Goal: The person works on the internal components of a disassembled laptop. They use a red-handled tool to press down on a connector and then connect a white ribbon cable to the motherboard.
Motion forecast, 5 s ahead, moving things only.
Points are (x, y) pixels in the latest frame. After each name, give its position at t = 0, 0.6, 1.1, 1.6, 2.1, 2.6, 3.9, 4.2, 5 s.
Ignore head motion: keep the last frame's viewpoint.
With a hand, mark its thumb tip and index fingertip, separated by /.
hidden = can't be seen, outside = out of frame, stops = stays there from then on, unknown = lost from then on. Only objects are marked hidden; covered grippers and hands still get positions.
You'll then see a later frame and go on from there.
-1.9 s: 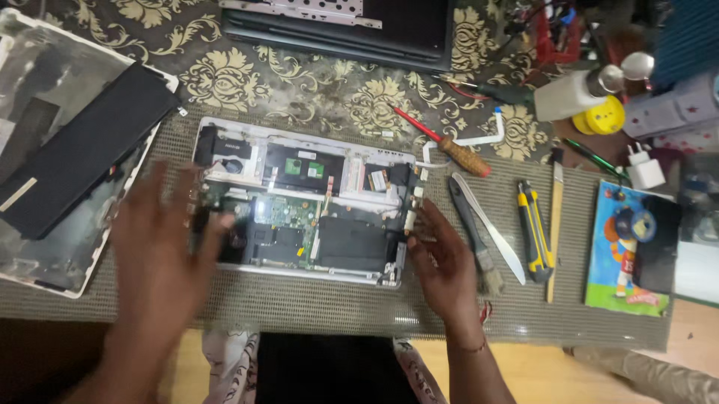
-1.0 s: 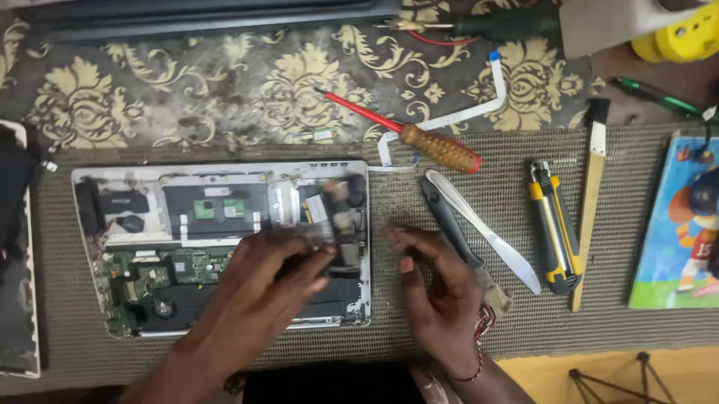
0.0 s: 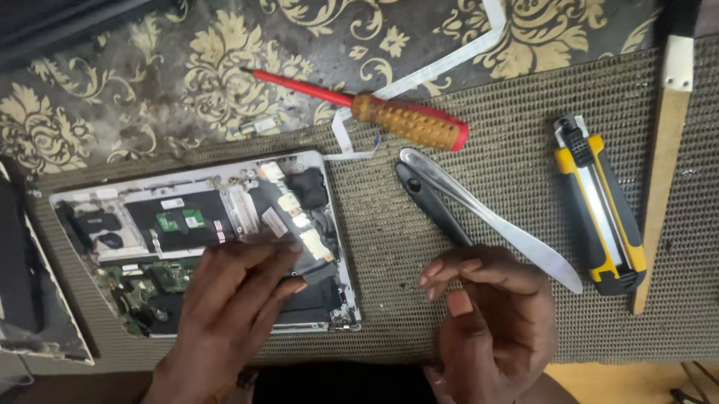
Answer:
narrow port circuit board: (292, 222) (329, 303) (326, 300) (323, 294) (319, 293) (326, 291) (324, 301) (322, 305) (313, 312)
left hand: (301, 283)/(295, 245) (259, 296)/(300, 283) (292, 291)/(286, 280) (268, 288)/(281, 276) (274, 285)/(283, 270) (282, 286)/(310, 256) (317, 350)/(296, 283) (312, 348)/(293, 291) (313, 347)/(287, 292)
right hand: (465, 298)/(471, 275) (417, 289)/(407, 283) (384, 297)/(363, 297) (378, 334)/(351, 344) (305, 358)/(313, 330) (315, 353)/(323, 344) (328, 355)/(326, 344) (325, 356)/(325, 346) (314, 360)/(314, 344)

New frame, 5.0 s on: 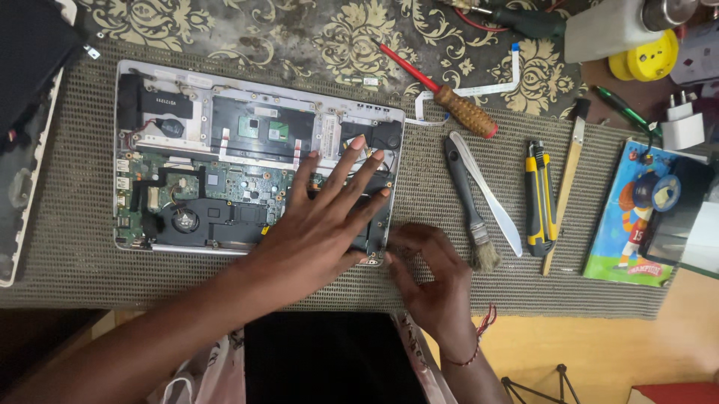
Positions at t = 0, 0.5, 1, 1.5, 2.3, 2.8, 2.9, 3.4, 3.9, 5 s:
left hand: (365, 258)/(391, 190) (368, 260)/(384, 187) (320, 244)/(319, 161) (305, 250)/(302, 180) (324, 257)/(315, 182) (273, 248)/(263, 164) (276, 248)/(269, 169) (284, 249)/(279, 174) (266, 254)/(264, 182) (278, 238)/(274, 168)
right hand: (386, 254)/(391, 239) (384, 234)/(381, 212) (388, 233)/(383, 211) (373, 234)/(367, 212) (353, 224)/(350, 183) (310, 218)/(307, 163) (303, 218)/(300, 167) (300, 213)/(297, 165) (287, 211)/(278, 160) (308, 213)/(298, 159)

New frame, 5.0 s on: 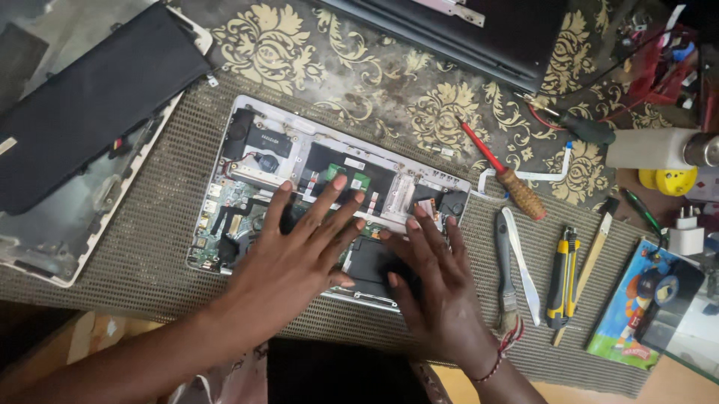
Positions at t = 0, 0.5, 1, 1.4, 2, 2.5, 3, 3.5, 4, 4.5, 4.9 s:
left hand: (353, 287)/(363, 221) (356, 289)/(368, 222) (382, 311)/(394, 236) (387, 308)/(394, 242) (393, 312)/(390, 247) (358, 231)/(405, 213) (414, 217)/(450, 203) (423, 205)/(442, 202) (427, 200)/(436, 204) (399, 209)/(427, 207) (430, 223)/(434, 204)
right hand: (394, 273)/(404, 227) (433, 276)/(438, 232) (452, 307)/(486, 267) (446, 303)/(475, 260) (473, 278)/(466, 257) (487, 210)/(486, 191) (503, 206)/(503, 188) (493, 206)/(495, 189) (487, 207)/(489, 191) (483, 210)/(485, 192) (464, 222)/(470, 213)

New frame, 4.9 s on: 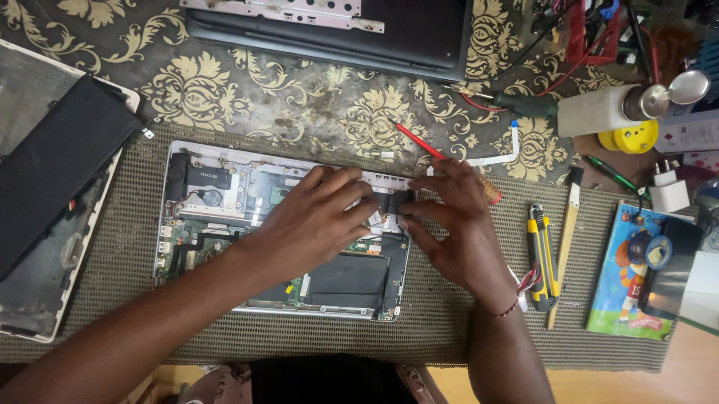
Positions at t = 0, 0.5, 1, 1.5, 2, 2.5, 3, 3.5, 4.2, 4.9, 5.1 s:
left hand: (369, 228)/(368, 208) (348, 221)/(368, 214) (335, 223)/(369, 217) (333, 216)/(371, 212) (331, 223)/(379, 206) (332, 233)/(375, 208) (335, 217)/(393, 188) (328, 214)/(369, 198) (354, 215)/(380, 200) (366, 209)/(381, 206) (336, 228)/(368, 216)
right hand: (401, 220)/(403, 211) (400, 220)/(400, 216) (402, 218)/(396, 217) (398, 225)/(390, 222) (430, 235)/(399, 221) (433, 237)/(401, 224) (431, 235)/(399, 225) (431, 236)/(401, 225) (425, 227)/(403, 219) stops

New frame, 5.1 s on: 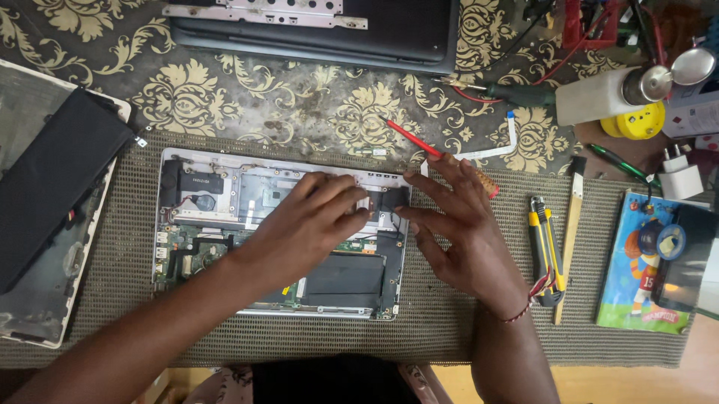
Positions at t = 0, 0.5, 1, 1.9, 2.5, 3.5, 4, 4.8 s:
left hand: (330, 227)/(361, 214) (319, 209)/(353, 201) (326, 221)/(376, 209) (317, 234)/(374, 208) (359, 216)/(393, 174) (237, 212)/(235, 168) (220, 215)/(222, 173) (302, 233)/(323, 206)
right hand: (416, 224)/(396, 214) (413, 224)/(391, 215) (415, 225)/(391, 213) (420, 230)/(395, 220) (426, 217)/(408, 208) (496, 215)/(487, 194) (439, 194)/(434, 178) (472, 191)/(460, 164)

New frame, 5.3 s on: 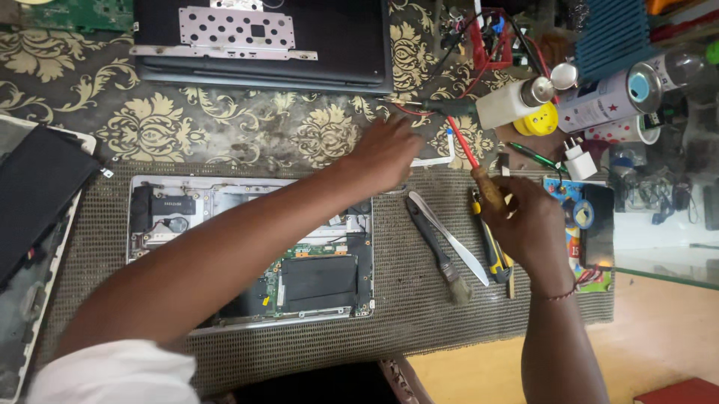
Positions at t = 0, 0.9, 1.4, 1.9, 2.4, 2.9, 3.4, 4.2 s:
small wireless card: (336, 220) (336, 220) (336, 220) (336, 220) (336, 220) (334, 219) (339, 211) (348, 191)
red-shafted screwdriver with amber handle: (480, 174) (471, 183) (462, 184) (455, 177) stops
white ribbon cable with blue ends: (433, 162) (428, 171) (425, 173) (374, 158) (312, 139) (232, 115) (220, 128) (234, 144)
left hand: (409, 175)/(410, 152) (414, 160)/(414, 161) (411, 161)/(408, 163) (414, 161)/(414, 165) (308, 138)/(306, 149) (223, 191)/(219, 180) (233, 200)/(234, 194) (224, 208)/(234, 204)
right hand: (479, 204)/(490, 182) (467, 211)/(480, 200) (458, 211)/(475, 190) (402, 211)/(407, 189) (355, 208)/(347, 192) (323, 214)/(317, 191) (329, 200)/(320, 190) (341, 185)/(328, 174)

